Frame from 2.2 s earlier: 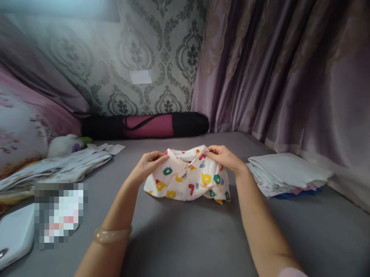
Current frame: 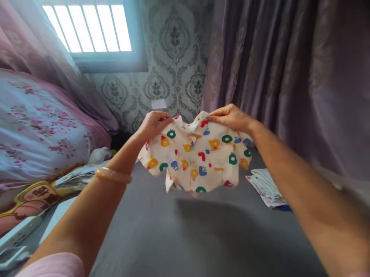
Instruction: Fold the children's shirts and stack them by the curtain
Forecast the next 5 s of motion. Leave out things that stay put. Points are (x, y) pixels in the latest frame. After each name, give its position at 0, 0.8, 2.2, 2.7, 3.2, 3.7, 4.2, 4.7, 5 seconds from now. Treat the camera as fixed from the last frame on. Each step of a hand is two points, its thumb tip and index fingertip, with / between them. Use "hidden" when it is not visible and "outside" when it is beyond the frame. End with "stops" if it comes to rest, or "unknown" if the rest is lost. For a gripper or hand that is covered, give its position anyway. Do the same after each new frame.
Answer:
white children's shirt with colorful letter print: (195, 158) (187, 146) (187, 204) (187, 203) (187, 203) (185, 200) (188, 195) stops
left hand: (172, 117)/(171, 119) (141, 97)/(140, 95) (174, 163)/(172, 165) (177, 160)/(175, 161) (176, 161)/(174, 162) (160, 177)/(159, 169) (149, 206)/(143, 216) (151, 213)/(143, 224) (148, 209)/(143, 213)
right hand: (207, 116)/(207, 119) (228, 101)/(221, 99) (199, 163)/(199, 164) (195, 159)/(196, 161) (201, 157)/(203, 165) (221, 168)/(221, 169) (224, 169)/(226, 165) (223, 211)/(229, 217) (223, 209)/(227, 214)

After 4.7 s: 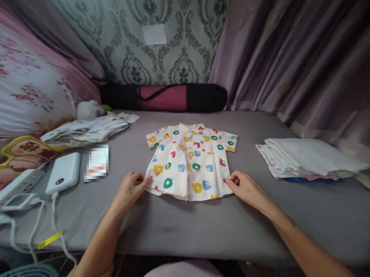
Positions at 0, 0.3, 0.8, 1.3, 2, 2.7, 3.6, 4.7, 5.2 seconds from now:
left hand: (152, 176)/(146, 183) (149, 173)/(145, 174) (148, 175)/(144, 174) (148, 175)/(144, 176) (162, 190)/(165, 179) (183, 195)/(186, 189) (148, 130)/(148, 131) unknown
right hand: (227, 179)/(233, 184) (228, 178)/(231, 182) (230, 176)/(233, 181) (228, 174)/(228, 167) (219, 192)/(215, 190) (199, 206)/(195, 206) (173, 129)/(176, 125) (184, 134)/(185, 128) (233, 172)/(236, 181)

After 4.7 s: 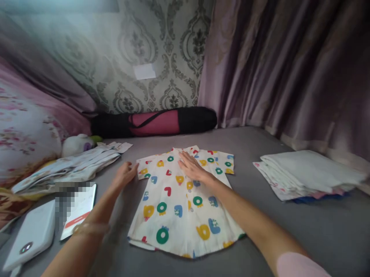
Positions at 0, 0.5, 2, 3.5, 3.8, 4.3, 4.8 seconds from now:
white children's shirt with colorful letter print: (186, 199) (186, 199) (185, 201) (187, 204) (187, 208) (186, 209) (185, 210)
right hand: (179, 162)/(179, 154) (237, 202)/(242, 213) (238, 219)/(234, 216) (251, 239)/(236, 219) (247, 228)/(239, 224) (245, 223)/(238, 222) (249, 220)/(234, 214)

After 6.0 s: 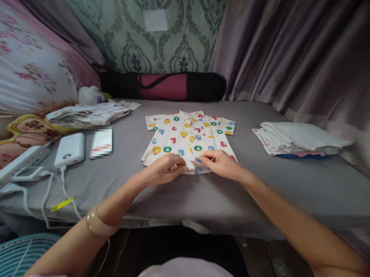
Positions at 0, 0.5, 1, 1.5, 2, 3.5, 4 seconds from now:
left hand: (188, 167)/(185, 171) (168, 154)/(165, 145) (172, 122)/(170, 105) (215, 121)/(213, 118) (213, 121)/(210, 119) (222, 109)/(222, 112) (195, 115)/(194, 116)
right hand: (200, 159)/(200, 166) (194, 165)/(191, 151) unknown

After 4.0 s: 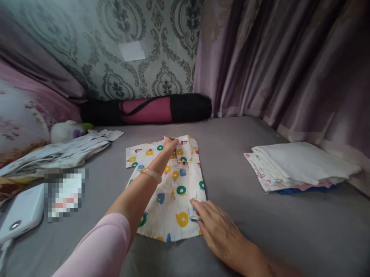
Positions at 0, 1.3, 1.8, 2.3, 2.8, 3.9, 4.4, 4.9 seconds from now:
white children's shirt with colorful letter print: (171, 187) (163, 185) (163, 186) (162, 184) (165, 185) (165, 186) (161, 183) (158, 189)
left hand: (179, 141)/(178, 142) (176, 210)/(184, 188) (175, 225)/(181, 195) (174, 230)/(180, 197) (175, 235)/(181, 201) (165, 210)/(162, 184) (171, 231)/(177, 202) (150, 199)/(154, 184)
right hand: (207, 222)/(190, 203) (193, 207)/(187, 191) (176, 148)/(180, 140) (175, 147)/(179, 140) (179, 142)/(185, 136) (158, 143)/(162, 137) (184, 159)/(188, 150) (183, 195)/(188, 174)

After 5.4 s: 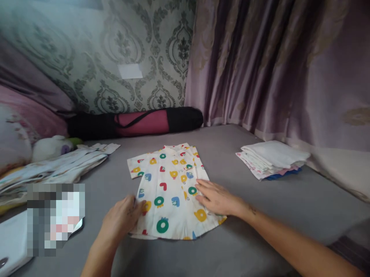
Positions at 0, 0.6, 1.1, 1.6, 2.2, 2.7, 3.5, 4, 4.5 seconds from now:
white children's shirt with colorful letter print: (173, 190) (173, 193) (177, 185) (176, 193) (185, 190) stops
left hand: (143, 202)/(137, 209) (141, 203)/(133, 214) (140, 207)/(133, 216) unknown
right hand: (197, 198)/(194, 189) (152, 167)/(153, 173) (124, 177)/(126, 172) (138, 158)/(138, 159) (176, 155)/(174, 154) (181, 158)/(181, 147) (160, 148)/(158, 148) stops

